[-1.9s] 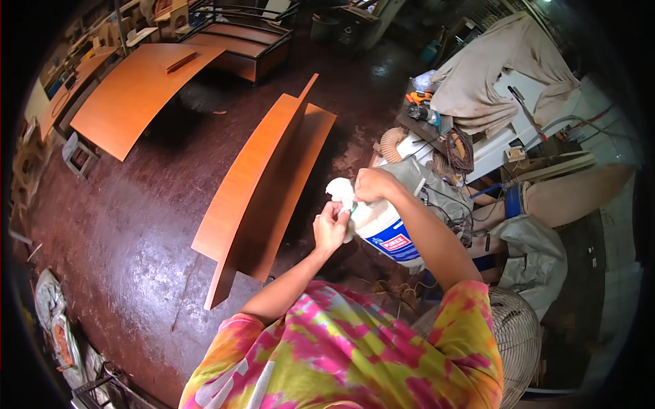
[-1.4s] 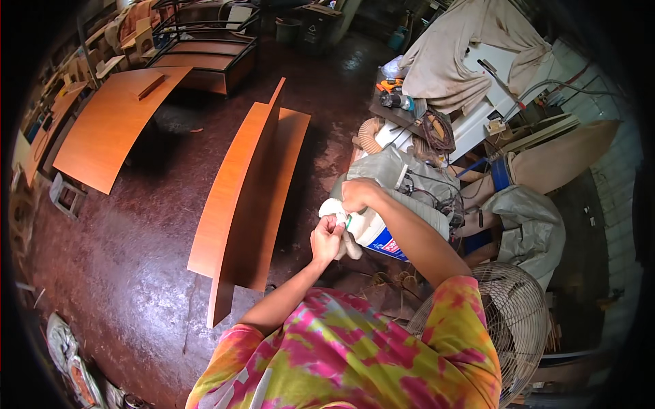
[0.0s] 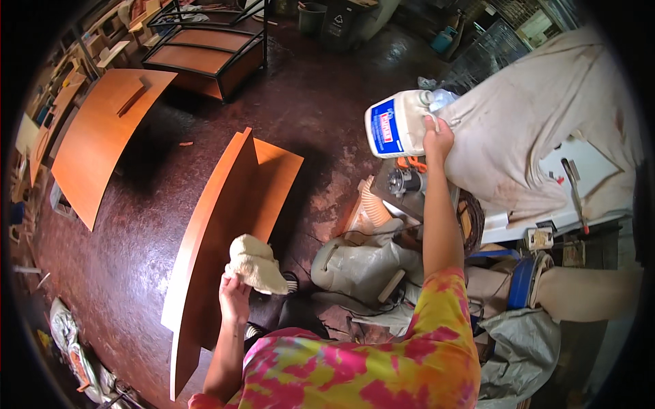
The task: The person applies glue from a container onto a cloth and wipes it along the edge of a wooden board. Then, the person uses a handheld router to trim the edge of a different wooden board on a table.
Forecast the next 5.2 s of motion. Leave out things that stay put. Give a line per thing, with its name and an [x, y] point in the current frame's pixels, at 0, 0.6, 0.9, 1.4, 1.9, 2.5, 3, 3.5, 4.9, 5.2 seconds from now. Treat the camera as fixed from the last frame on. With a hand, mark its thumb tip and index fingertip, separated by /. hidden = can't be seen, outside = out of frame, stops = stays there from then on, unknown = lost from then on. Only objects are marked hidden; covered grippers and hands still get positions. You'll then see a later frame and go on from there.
white plastic jug with blue label: [398, 125] [417, 107] [419, 114] [407, 108] [321, 206] [309, 247] [302, 248] [295, 249] stops
white cloth rag: [256, 265] [251, 262] [257, 256] [262, 256] [264, 266] [260, 288] [260, 267] [247, 264] [231, 188] [220, 190]
left hand: [235, 271]/[234, 270] [233, 272]/[235, 266] [236, 267]/[237, 260] [241, 268]/[241, 262] [242, 275]/[246, 269] [250, 300]/[250, 297] [250, 280]/[251, 278] [234, 254]/[237, 253] [209, 256]/[195, 247] [209, 256]/[196, 247]
right hand: [426, 114]/[429, 114] [441, 99]/[448, 103] [445, 100]/[451, 104] [430, 94]/[435, 93] [330, 188]/[334, 182] [308, 252]/[311, 252] [305, 249]/[304, 250] [253, 272]/[242, 247] [233, 180]/[223, 173] [229, 188]/[219, 183]

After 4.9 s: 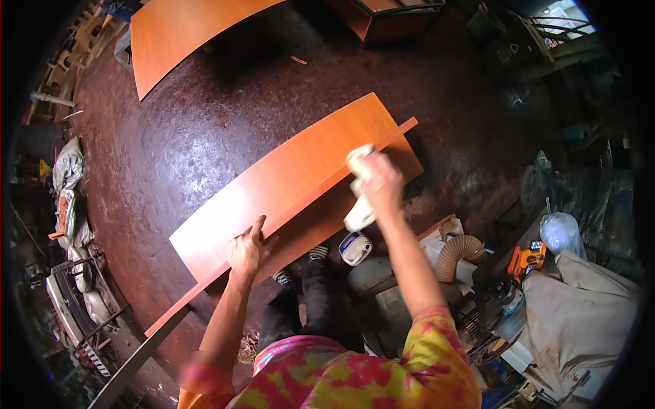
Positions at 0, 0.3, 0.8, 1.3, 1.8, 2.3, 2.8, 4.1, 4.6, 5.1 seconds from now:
white cloth rag: [359, 184] [345, 178] [406, 140] [375, 159] [335, 191] [335, 189] [340, 186] [312, 232] [298, 231] [259, 255]
left hand: [276, 236]/[263, 215] [276, 238]/[265, 218] [277, 239]/[265, 219] [275, 241]/[266, 223] [272, 236]/[263, 219] [273, 237]/[265, 218] [274, 239]/[265, 219] [245, 266]/[234, 243] [218, 278]/[212, 273] [218, 281]/[212, 272]
right hand: [366, 175]/[361, 158] [357, 184]/[349, 169] [405, 144]/[402, 130] [388, 159]/[382, 148] [347, 188]/[339, 177] [348, 188]/[340, 176] [353, 178]/[350, 168] [309, 212]/[305, 200] [282, 225]/[283, 216] [249, 258]/[246, 249]

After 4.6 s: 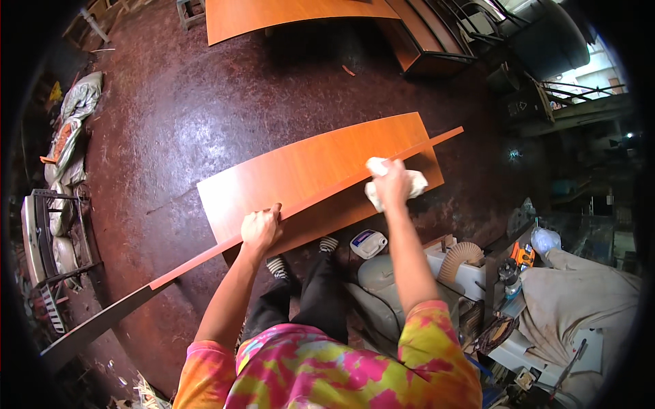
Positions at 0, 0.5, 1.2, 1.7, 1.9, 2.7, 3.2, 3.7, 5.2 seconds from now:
white cloth rag: [387, 178] [345, 194] [297, 219] [276, 227] [239, 260] [192, 280] [163, 297] [167, 295] [179, 283]
left hand: [281, 217]/[275, 211] [278, 221]/[273, 210] [200, 265]/[199, 251] [196, 264]/[199, 251] [194, 265]/[197, 253] [167, 283]/[168, 273] [170, 283]/[170, 268] stops
right hand: [374, 171]/[377, 164] [333, 196]/[333, 187] [288, 215]/[288, 207] [267, 225]/[270, 217] [245, 239]/[249, 231] [202, 264]/[201, 257] [166, 280]/[164, 276] [163, 279]/[160, 274] [167, 278]/[166, 274]

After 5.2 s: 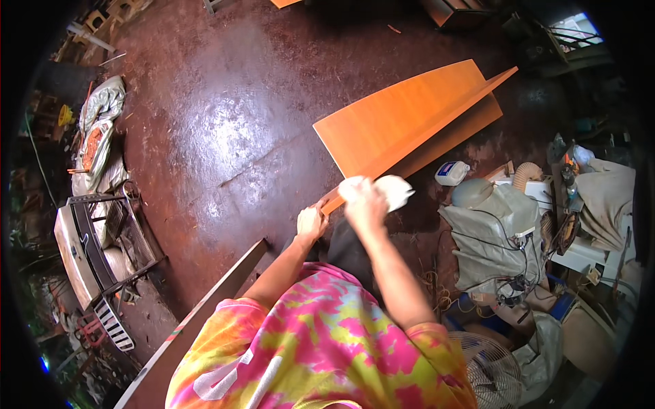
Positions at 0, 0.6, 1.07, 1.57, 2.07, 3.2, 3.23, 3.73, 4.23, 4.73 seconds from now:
white cloth rag: [375, 190] [347, 222] [379, 184] [360, 205] [341, 226] [406, 156] stops
left hand: [327, 210]/[325, 198] [325, 212]/[325, 202] [329, 207]/[327, 198] [328, 210]/[326, 206] [329, 211]/[326, 203] [334, 199]/[332, 201] [336, 198]/[334, 201] [332, 201]/[329, 204] [341, 198]/[335, 206] [333, 198]/[328, 203]
right hand: [355, 191]/[353, 187] [341, 199]/[338, 193] [355, 184]/[352, 181] [324, 209]/[321, 205] [335, 206]/[333, 201] [405, 150]/[409, 142] stops

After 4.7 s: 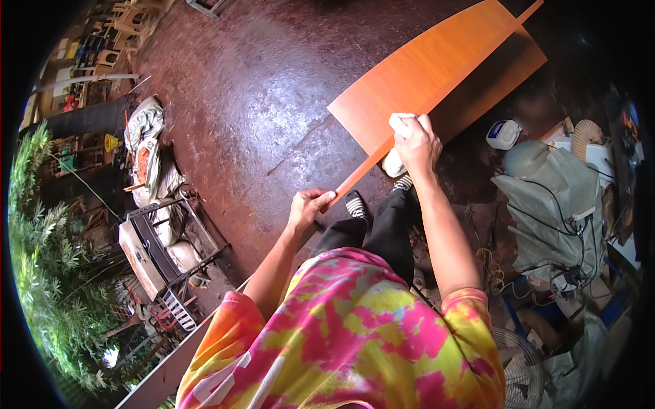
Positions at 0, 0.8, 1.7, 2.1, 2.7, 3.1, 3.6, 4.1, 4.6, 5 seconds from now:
left hand: [331, 193]/[330, 197] [327, 199]/[328, 201] [333, 190]/[334, 194] [332, 194]/[331, 196] [325, 198]/[326, 199] [339, 185]/[337, 187] [330, 199]/[328, 197] [338, 192]/[337, 193] [346, 174]/[346, 179] [334, 191]/[331, 194]

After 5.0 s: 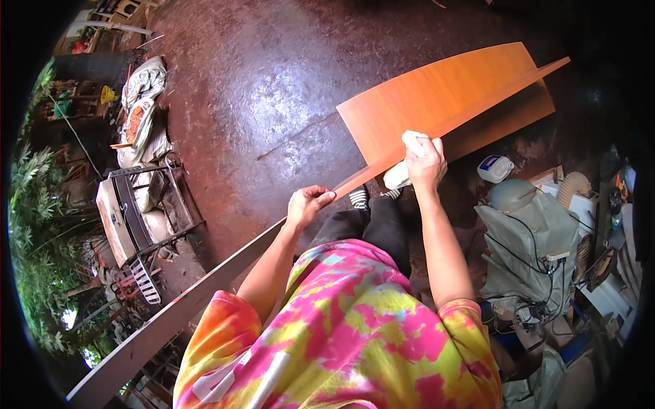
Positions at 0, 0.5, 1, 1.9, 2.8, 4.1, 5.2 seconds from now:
white cloth rag: [407, 153] [406, 153] [408, 154] [405, 155] [350, 196] [492, 98] [520, 90]
left hand: [333, 190]/[329, 192] [360, 174]/[352, 176] [353, 177]/[347, 179] [320, 168]/[321, 181] [333, 175]/[333, 178] [370, 161]/[358, 148] [424, 151]/[405, 129]
right hand: [411, 144]/[416, 135] [410, 143]/[415, 135] [409, 145]/[415, 138] [407, 147]/[412, 139] [352, 183]/[352, 175] [487, 100]/[489, 90] [508, 88]/[512, 85]

